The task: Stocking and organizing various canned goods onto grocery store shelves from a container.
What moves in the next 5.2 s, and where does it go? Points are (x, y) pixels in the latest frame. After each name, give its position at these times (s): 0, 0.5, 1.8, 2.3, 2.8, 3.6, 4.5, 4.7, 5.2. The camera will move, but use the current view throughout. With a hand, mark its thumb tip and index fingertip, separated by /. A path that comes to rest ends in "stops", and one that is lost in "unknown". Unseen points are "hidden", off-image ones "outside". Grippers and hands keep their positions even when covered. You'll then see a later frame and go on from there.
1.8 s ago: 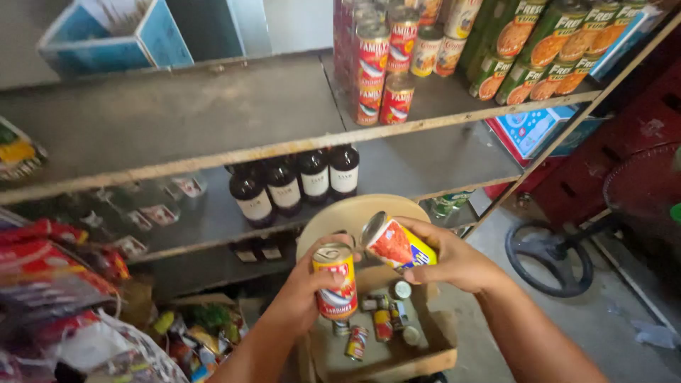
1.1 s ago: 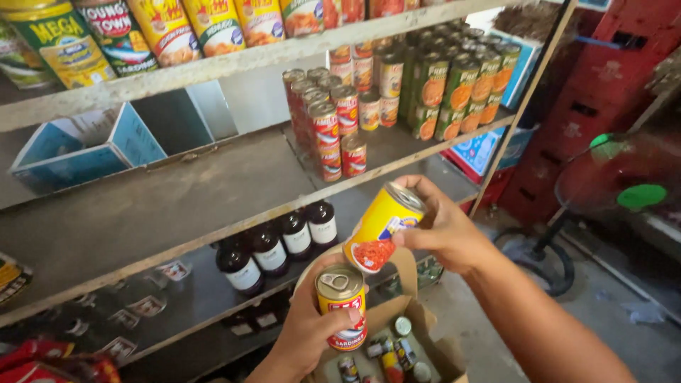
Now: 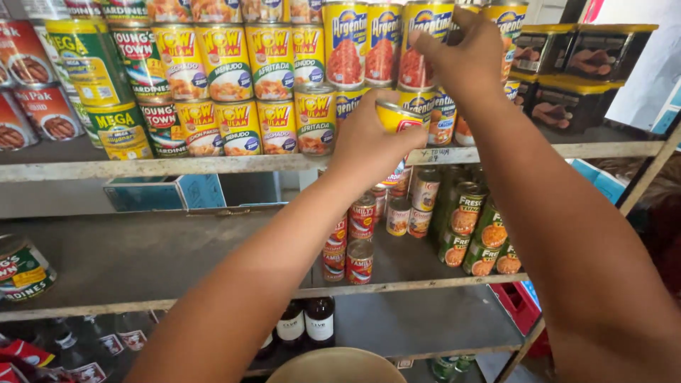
yellow Argentina corned beef can: (425, 46) (426, 45) (421, 68) hidden hidden hidden hidden hidden hidden
yellow and red 555 sardines can: (399, 136) (402, 138) (391, 176) (367, 282) (293, 371) outside outside outside outside
left hand: (423, 133)/(391, 96) (433, 126)/(397, 94) (405, 162)/(400, 117) (375, 284)/(372, 237) (272, 352)/(290, 327) outside outside outside outside
right hand: (414, 36)/(425, 28) (410, 63)/(430, 59) (420, 207)/(416, 148) (362, 321)/(361, 267) outside/(294, 356) outside outside outside outside

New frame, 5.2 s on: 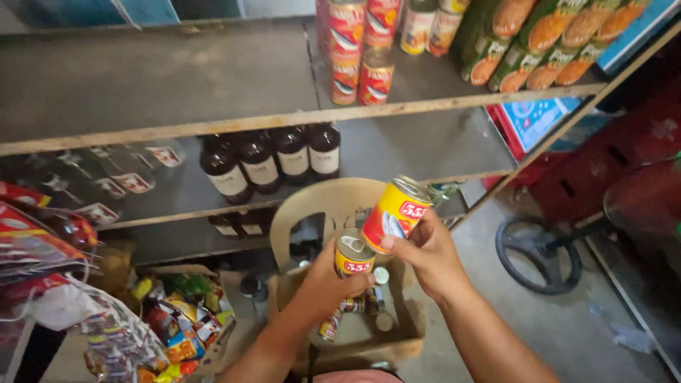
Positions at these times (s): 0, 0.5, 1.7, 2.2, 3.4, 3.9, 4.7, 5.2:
yellow and red 555 sardines can: (396, 215) (281, 212) (274, 9) outside hidden hidden hidden hidden
yellow and red 555 sardines can: (354, 259) (292, 252) (289, 57) (299, 39) hidden hidden hidden hidden
yellow and red 555 sardines can: (330, 324) (330, 324) (330, 324) (330, 324) (330, 324) (328, 304) (335, 319) (335, 328)
black Family's sardines can: (383, 321) (383, 321) (383, 321) (383, 321) (383, 321) (383, 321) (371, 317) (362, 324)
left hand: (372, 278)/(363, 240) (315, 267)/(308, 226) (304, 59)/(282, 36) (313, 48)/(286, 17) (331, 263)/(330, 257) (336, 304)/(335, 293) (336, 310)/(329, 288) (339, 319)/(340, 314)
right hand: (385, 240)/(392, 208) (300, 242)/(306, 201) (301, 73)/(305, 57) (305, 87)/(308, 64) (367, 262)/(363, 257) (379, 308)/(380, 290) (368, 299)/(370, 283) (365, 300)/(362, 286)

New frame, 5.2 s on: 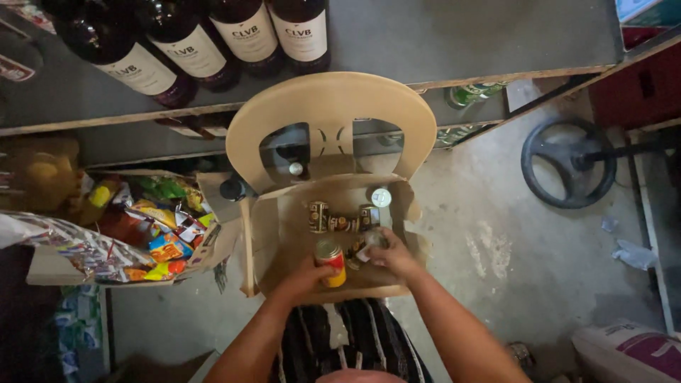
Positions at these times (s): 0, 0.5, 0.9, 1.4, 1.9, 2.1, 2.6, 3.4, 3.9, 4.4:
yellow and red 555 sardines can: (331, 263) (328, 251) (321, 248) (327, 241) (312, 264) (311, 272) (193, 291) hidden outside hidden
black Family's sardines can: (362, 253) (348, 236) stops
black Family's sardines can: (381, 198) (381, 198) (385, 185) (371, 217) (373, 250) (362, 255) (364, 271) stops
left hand: (336, 269)/(337, 259) (340, 258)/(335, 244) (331, 252)/(327, 239) (336, 243)/(335, 235) (323, 269)/(322, 254) (323, 280)/(321, 259) (268, 354)/(231, 200) unknown
right hand: (371, 251)/(370, 230) (372, 223)/(366, 209) (384, 195)/(386, 177) (382, 202)/(376, 202) (368, 250)/(375, 235) (355, 259)/(358, 254) (331, 247)/(323, 208) outside outside outside

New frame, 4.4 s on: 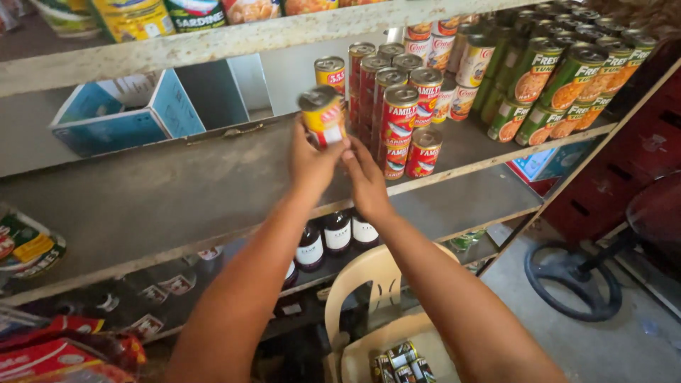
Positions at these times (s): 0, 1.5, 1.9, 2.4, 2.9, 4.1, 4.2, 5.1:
yellow and red 555 sardines can: (323, 118) (338, 54) (324, 57) stops
black Family's sardines can: (404, 376) (404, 376) (404, 376) (404, 376) (404, 376) (407, 377) (404, 378) (387, 286)
black Family's sardines can: (421, 370) (421, 370) (421, 370) (421, 370) (421, 370) (421, 358) (421, 359) (412, 266)
left hand: (346, 141)/(315, 112) (356, 66)/(322, 55) (343, 120)/(322, 107) (391, 264)/(389, 253) (409, 375)/(405, 368) (419, 359)/(411, 363) (418, 365)/(415, 372) (402, 314)/(389, 282)
right hand: (347, 152)/(346, 137) (330, 175)/(346, 133) (331, 162)/(349, 123) (403, 270)/(393, 255) (455, 362)/(452, 354) (425, 353)/(422, 349) (430, 354)/(431, 362) (426, 295)/(412, 276)

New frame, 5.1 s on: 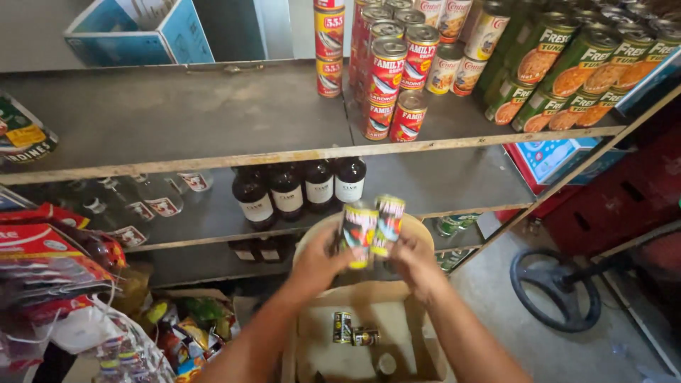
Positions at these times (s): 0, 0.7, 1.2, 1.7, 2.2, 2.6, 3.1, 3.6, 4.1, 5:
black Family's sardines can: (359, 236) (295, 121) (299, 128) (314, 116) (337, 93) stops
black Family's sardines can: (387, 224) (298, 72) (281, 76) (307, 65) (335, 46) stops
black Family's sardines can: (385, 364) (385, 364) (385, 364) (385, 364) (385, 364) (385, 364) (385, 364) (390, 357) (398, 362) (379, 308)
black Family's sardines can: (366, 337) (366, 337) (366, 337) (366, 337) (366, 337) (366, 337) (366, 337) (366, 337) (369, 340) (326, 317)
left hand: (358, 251)/(355, 225) (305, 142)/(280, 108) (309, 143)/(289, 114) (327, 130)/(310, 107) (340, 110)/(320, 87) (329, 105)/(323, 89) (346, 243)/(344, 238) (371, 319)/(367, 315) (372, 326)/(373, 311) (345, 326)/(327, 296)
right hand: (387, 242)/(380, 226) (301, 107)/(311, 74) (296, 114)/(301, 78) (324, 107)/(333, 81) (343, 128)/(336, 107) (346, 124)/(336, 103) (393, 252)/(391, 246) (395, 346)/(385, 324) (398, 346)/(389, 336) (382, 320)/(380, 288)

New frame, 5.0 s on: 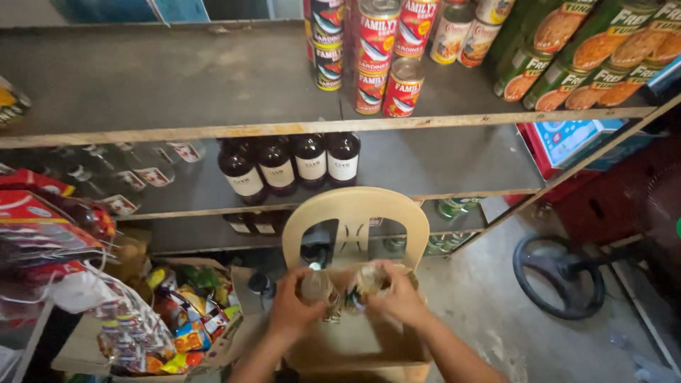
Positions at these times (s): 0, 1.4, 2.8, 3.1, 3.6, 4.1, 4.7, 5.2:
black Family's sardines can: (366, 286) (350, 85) (331, 28) (334, 32) (342, 25) hidden hidden hidden
black Family's sardines can: (315, 289) (308, 83) (329, 83) (331, 80) (337, 73) (329, 79) hidden hidden
black Family's sardines can: (333, 309) (333, 309) (333, 309) (333, 309) (333, 309) (333, 309) (336, 288) (338, 310)
left hand: (326, 303)/(311, 272) (320, 81)/(303, 47) (337, 95)/(321, 59) (338, 95)/(318, 62) (349, 92)/(317, 66) (332, 157)/(315, 138) (348, 292)/(347, 283) (359, 329)/(361, 321)
right hand: (364, 300)/(365, 268) (350, 72)/(353, 55) (309, 44)/outside (322, 74)/(347, 37) (337, 110)/(347, 79) (386, 200)/(390, 190) (363, 337)/(357, 335) (366, 335)/(364, 325)

